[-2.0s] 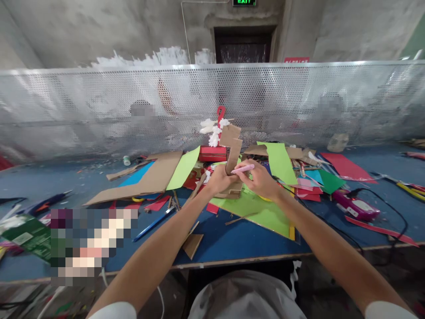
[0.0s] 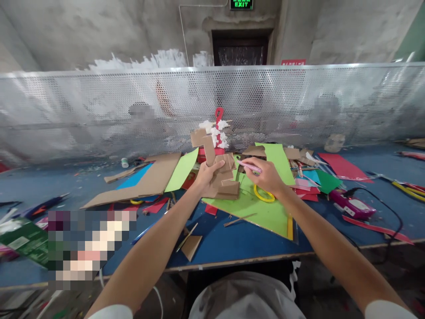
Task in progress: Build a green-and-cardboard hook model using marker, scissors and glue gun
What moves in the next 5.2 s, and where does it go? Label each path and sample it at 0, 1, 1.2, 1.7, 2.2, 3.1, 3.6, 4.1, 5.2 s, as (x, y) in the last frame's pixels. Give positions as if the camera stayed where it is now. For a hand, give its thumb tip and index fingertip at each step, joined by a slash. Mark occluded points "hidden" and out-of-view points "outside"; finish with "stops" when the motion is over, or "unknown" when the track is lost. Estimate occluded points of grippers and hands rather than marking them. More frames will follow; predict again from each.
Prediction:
pink marker: (250, 167) (246, 170) (243, 172) (235, 182) (241, 174) (239, 175) (239, 176) (245, 172) (248, 169)
right hand: (246, 169)/(240, 164) (243, 171)/(233, 164) (241, 174)/(231, 167) (232, 182)/(223, 175) (239, 175)/(235, 175) (238, 177)/(228, 171) (238, 177)/(228, 172) (243, 174)/(236, 172) (247, 172)/(240, 169)

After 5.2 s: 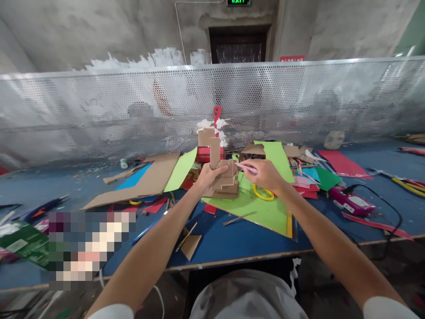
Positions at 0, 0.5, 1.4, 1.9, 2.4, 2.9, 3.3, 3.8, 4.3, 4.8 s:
stepped brown cardboard cutout: (215, 161) (218, 161) (223, 162) (226, 163) (232, 156) (239, 152) (236, 150) (234, 154) (229, 155) (224, 158)
pink marker: (247, 167) (251, 161) (237, 175) (238, 174) (243, 165) (207, 156) (221, 165) (204, 155) (217, 159) (212, 157)
small polygonal cardboard piece: hidden hidden hidden hidden hidden (249, 156) (248, 158) (246, 161) (242, 164) (239, 164)
left hand: (229, 167)/(228, 164) (232, 168)/(230, 165) (237, 170)/(236, 170) (234, 165)/(237, 166) (239, 174)/(235, 174) (219, 155)/(215, 156) (232, 168)/(230, 165) (213, 153)/(210, 155) (228, 162)/(225, 161) (231, 164)/(223, 161)
right hand: (246, 170)/(239, 168) (249, 157)/(246, 163) (234, 176)/(232, 175) (234, 176)/(233, 175) (237, 167)/(236, 170) (244, 162)/(244, 158) (243, 163)/(241, 156) (241, 166)/(240, 156) (239, 169)/(237, 159) (239, 167)/(239, 152)

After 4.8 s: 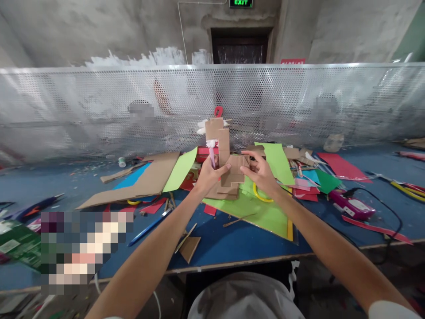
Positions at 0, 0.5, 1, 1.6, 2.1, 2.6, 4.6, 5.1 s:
stepped brown cardboard cutout: (225, 159) (225, 159) (225, 159) (228, 161) (229, 159) (229, 159) (238, 157) (240, 154)
pink marker: (212, 158) (212, 158) (214, 158) (215, 160) (216, 159) (216, 159) hidden (226, 163)
small polygonal cardboard piece: (240, 165) (240, 166) (240, 165) (240, 169) (241, 167) (241, 167) (249, 163) (250, 161)
right hand: (240, 169)/(240, 153) (241, 168)/(241, 155) (242, 168)/(241, 155) (241, 169)/(236, 164) (241, 169)/(239, 158) (241, 167)/(240, 160) (247, 163)/(247, 155) (249, 161)/(249, 152)

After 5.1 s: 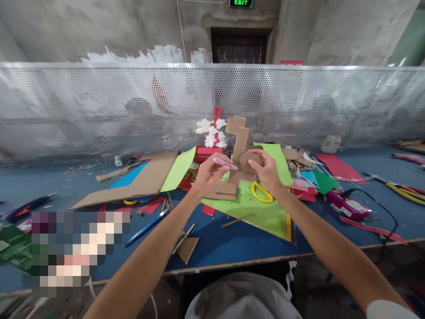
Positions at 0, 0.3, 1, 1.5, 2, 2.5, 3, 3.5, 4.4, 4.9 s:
stepped brown cardboard cutout: (239, 154) (238, 154) (237, 155) (236, 157) (235, 158) (234, 158) (232, 160) (228, 169) (232, 169) (215, 166)
pink marker: (225, 163) (227, 165) (227, 164) (222, 159) (222, 161) (219, 159) (218, 159) (208, 152) hidden hidden
small polygonal cardboard piece: (250, 161) (250, 162) (248, 164) (247, 166) (246, 167) (245, 167) (244, 170) (241, 175) (246, 166) (250, 163)
left hand: (229, 167)/(230, 166) (232, 170)/(234, 167) (232, 167)/(234, 167) (225, 160)/(226, 160) (227, 161)/(228, 162) (221, 158)/(223, 159) (222, 160)/(224, 160) (209, 149)/(212, 151) (214, 170)/(213, 172) (215, 161)/(215, 159)
right hand: (249, 161)/(249, 152) (249, 162)/(248, 154) (248, 163)/(244, 157) (247, 164)/(243, 159) (246, 165)/(242, 160) (245, 166)/(241, 161) (244, 168)/(239, 164) (240, 173)/(236, 170) (246, 163)/(247, 161) (249, 162)/(251, 163)

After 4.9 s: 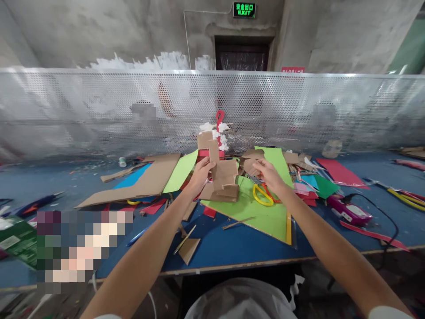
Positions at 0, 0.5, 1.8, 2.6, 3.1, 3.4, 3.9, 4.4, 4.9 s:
stepped brown cardboard cutout: (217, 168) (219, 164) (217, 173) (210, 167) (204, 159) stops
yellow-and-red handled scissors: (261, 191) (261, 191) (261, 191) (257, 179) (248, 177) (244, 177) stops
small polygonal cardboard piece: (251, 167) (245, 183) (245, 186) (245, 186) (245, 186) (245, 186) hidden hidden hidden
left hand: (217, 164)/(217, 162) (220, 163)/(219, 162) (223, 170)/(221, 169) (214, 161)/(212, 159) (204, 151)/(202, 149) (207, 154)/(206, 150) stops
right hand: (251, 165)/(253, 167) (238, 175)/(239, 174) (251, 187)/(251, 182) (256, 181)/(259, 175) (243, 182)/(243, 180) (237, 185)/(238, 180) (235, 184)/(236, 182) stops

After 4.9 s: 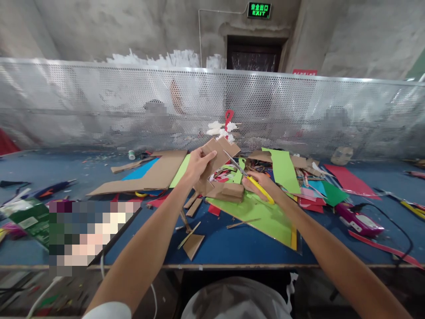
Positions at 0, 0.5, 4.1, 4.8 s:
stepped brown cardboard cutout: (214, 159) (216, 160) (231, 175) (249, 168)
yellow-and-red handled scissors: (250, 178) (250, 179) (253, 172) (270, 164)
left hand: (217, 152)/(215, 151) (220, 154)/(217, 151) (235, 172)/(233, 169) (237, 164)/(233, 168)
right hand: (242, 181)/(244, 184) (240, 180)/(246, 187) (238, 174)/(243, 176) (257, 163)/(263, 162)

